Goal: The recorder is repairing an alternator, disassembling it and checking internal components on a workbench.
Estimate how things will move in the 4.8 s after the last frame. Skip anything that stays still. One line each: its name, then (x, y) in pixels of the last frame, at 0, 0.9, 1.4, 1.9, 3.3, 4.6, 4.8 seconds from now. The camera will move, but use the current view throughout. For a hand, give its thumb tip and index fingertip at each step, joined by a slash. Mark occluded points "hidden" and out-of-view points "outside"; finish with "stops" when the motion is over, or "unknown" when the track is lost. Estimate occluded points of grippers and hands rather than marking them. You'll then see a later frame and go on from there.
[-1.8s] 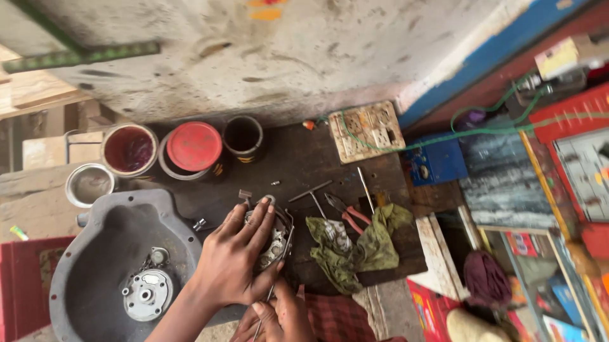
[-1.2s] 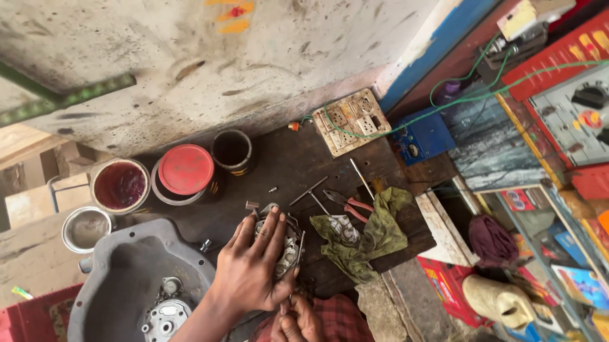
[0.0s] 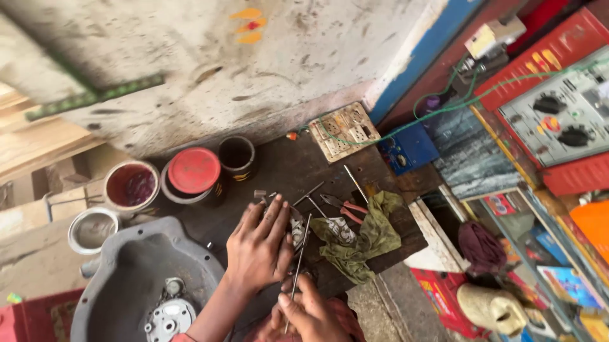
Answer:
alternator motor assembly with round silver brush plate: (283, 233) (294, 239) (294, 239) (294, 239) (291, 234) stops
thin straight metal rod: (298, 273) (313, 268) (319, 277) (319, 277) (315, 271) (312, 269) (309, 255)
left hand: (287, 237)/(285, 204) (304, 299)/(306, 265) (316, 284)/(310, 264) (312, 277)/(299, 268) (311, 277)/(310, 258) (307, 289)/(307, 267) (306, 291)/(305, 264)
right hand: (280, 298)/(281, 288) (316, 281)/(308, 293) (331, 302)/(317, 307) (332, 301)/(315, 307) (322, 290)/(319, 300) (314, 287)/(316, 302) (314, 288)/(317, 297)

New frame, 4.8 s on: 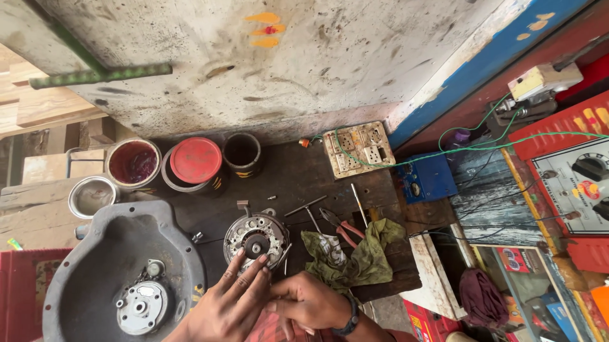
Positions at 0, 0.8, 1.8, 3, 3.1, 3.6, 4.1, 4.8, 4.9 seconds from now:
alternator motor assembly with round silver brush plate: (256, 244) (256, 244) (261, 247) (265, 248) (264, 248) (265, 255) (270, 256) (270, 249) (271, 249)
thin straight metal rod: (274, 269) (274, 269) (278, 271) (285, 268) (285, 267) (290, 264) (296, 261) (295, 254) (296, 255)
left hand: (257, 308)/(262, 280) (261, 292)/(267, 277) (255, 286)/(261, 271) (267, 289)/(269, 276) (270, 289)/(269, 277) (285, 287)/(274, 282) (291, 282)/(277, 274) (278, 284)/(264, 263) (280, 284)/(272, 264)
right hand: (268, 305)/(271, 314) (275, 279)/(270, 277) (269, 300)/(263, 305) (281, 290)/(281, 305) (284, 288)/(282, 303) (287, 285)/(286, 303) (295, 284)/(294, 297) (291, 289)/(295, 303) (290, 287)/(293, 301)

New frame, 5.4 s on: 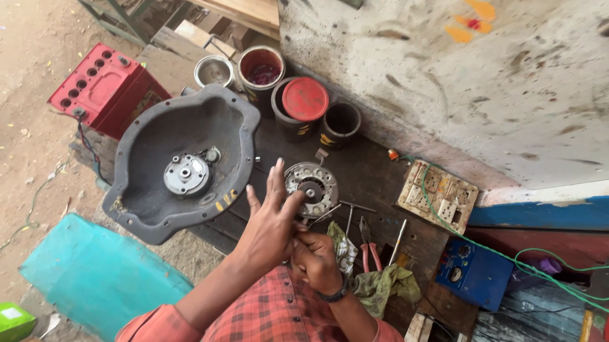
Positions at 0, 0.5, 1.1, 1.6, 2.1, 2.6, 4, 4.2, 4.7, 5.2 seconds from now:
alternator motor assembly with round silver brush plate: (309, 191) (311, 196) (311, 198) (310, 198) (307, 191) (305, 188) (305, 178) (308, 181) (310, 186) (309, 180)
thin straight metal rod: (316, 221) (318, 224) (318, 227) (315, 226) (317, 217) (299, 230) (307, 212) (312, 215) stops
left hand: (292, 230)/(300, 193) (291, 231)/(300, 194) (295, 242)/(299, 198) (297, 230)/(298, 199) (299, 225)/(298, 193) (298, 221)/(297, 191) (299, 207)/(294, 182) (297, 208)/(297, 183) (294, 210)/(301, 173) (297, 220)/(293, 147)
right hand: (296, 241)/(288, 256) (294, 242)/(289, 259) (295, 246)/(295, 265) (297, 248)/(296, 264) (289, 242)/(292, 262) (290, 240)/(289, 256) (265, 235)/(260, 236) (268, 232)/(269, 228) (260, 223)/(280, 218) (242, 220)/(279, 218)

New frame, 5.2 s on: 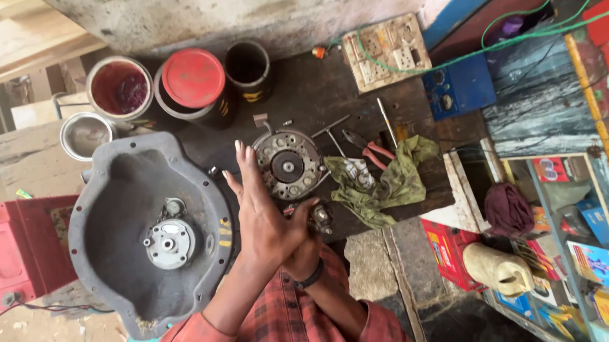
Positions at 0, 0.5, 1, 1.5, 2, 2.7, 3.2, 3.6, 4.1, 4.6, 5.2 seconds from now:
alternator motor assembly with round silver brush plate: (287, 165) (297, 165) (296, 164) (298, 173) (297, 182) (279, 178) (302, 183) (308, 172) (306, 167) (298, 172) (281, 183)
left hand: (311, 204)/(243, 155) (309, 204)/(274, 147) (300, 200)/(296, 153) (305, 208)/(300, 162) (308, 217)/(293, 171) (293, 165)/(282, 138) (310, 198)/(291, 145) (316, 197)/(312, 137) (304, 206)/(307, 132) (308, 200)/(269, 142) (273, 202)/(253, 159)
right hand: (268, 243)/(293, 211) (293, 225)/(290, 205) (280, 227)/(291, 225) (278, 223)/(269, 226) (277, 251)/(275, 245) (334, 167)/(332, 163) (537, 167)/(525, 155) (411, 188)/(399, 181) (366, 196)/(356, 181) (328, 202)/(332, 148) (299, 218)/(288, 154)

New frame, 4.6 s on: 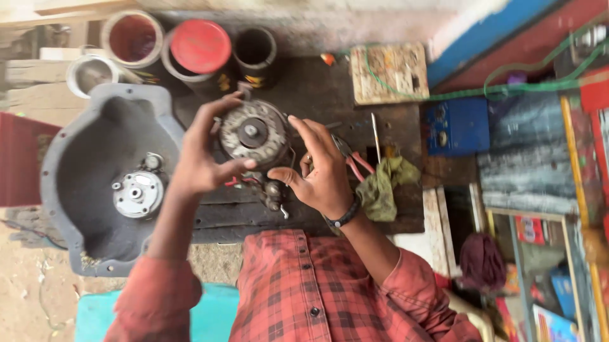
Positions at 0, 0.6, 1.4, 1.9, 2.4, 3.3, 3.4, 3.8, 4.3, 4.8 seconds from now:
alternator motor assembly with round silver brush plate: (254, 136) (233, 140) (240, 140) (240, 140) (246, 140) (251, 144) (256, 145) (248, 144) (243, 142) (242, 145)
thin straight metal rod: hidden hidden hidden hidden hidden hidden hidden (317, 177) (314, 182) (343, 158)
left hand: (254, 164)/(234, 99) (217, 153)/(217, 113) (287, 162)/(184, 137) (246, 168)/(206, 89) (216, 178)/(236, 94) (265, 178)/(211, 104) (261, 189)/(236, 106) (251, 193)/(230, 110) (270, 182)/(212, 117) (258, 179)/(215, 119)
right hand: (270, 169)/(290, 120) (239, 177)/(246, 114) (258, 84)/(229, 100) (260, 113)/(242, 102) (291, 133)/(284, 108) (289, 140)/(273, 116) (294, 148)/(283, 120) (342, 133)/(323, 137) (363, 168)/(327, 178) (357, 186)/(343, 179)

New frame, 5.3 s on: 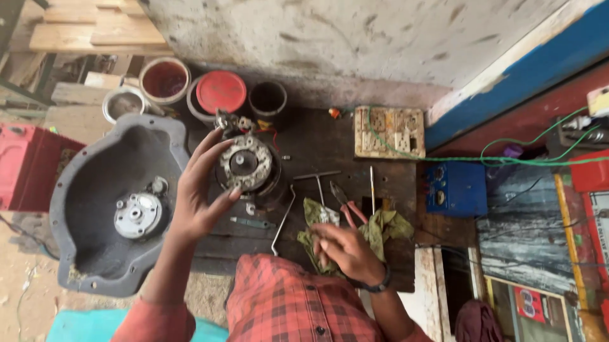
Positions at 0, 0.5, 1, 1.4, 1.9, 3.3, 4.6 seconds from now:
alternator motor assembly with round silver brush plate: (247, 165) (247, 167) (257, 171) (268, 162) (271, 160) (273, 162) (257, 161)
thin straight metal rod: (316, 204) (287, 208) (291, 211) (292, 202) (296, 193) (274, 186) hidden
left hand: (235, 192)/(221, 135) (247, 174)/(243, 152) (264, 165)/(255, 151) (270, 147)/(261, 144) (268, 139)/(260, 133) (273, 141)/(271, 131) (234, 127)/(228, 116)
right hand: (321, 241)/(310, 228) (311, 232)/(298, 222) (314, 233)/(308, 220) (318, 228)/(308, 212) (311, 213)/(304, 201) (289, 186)/(288, 188) (246, 217)/(239, 219)

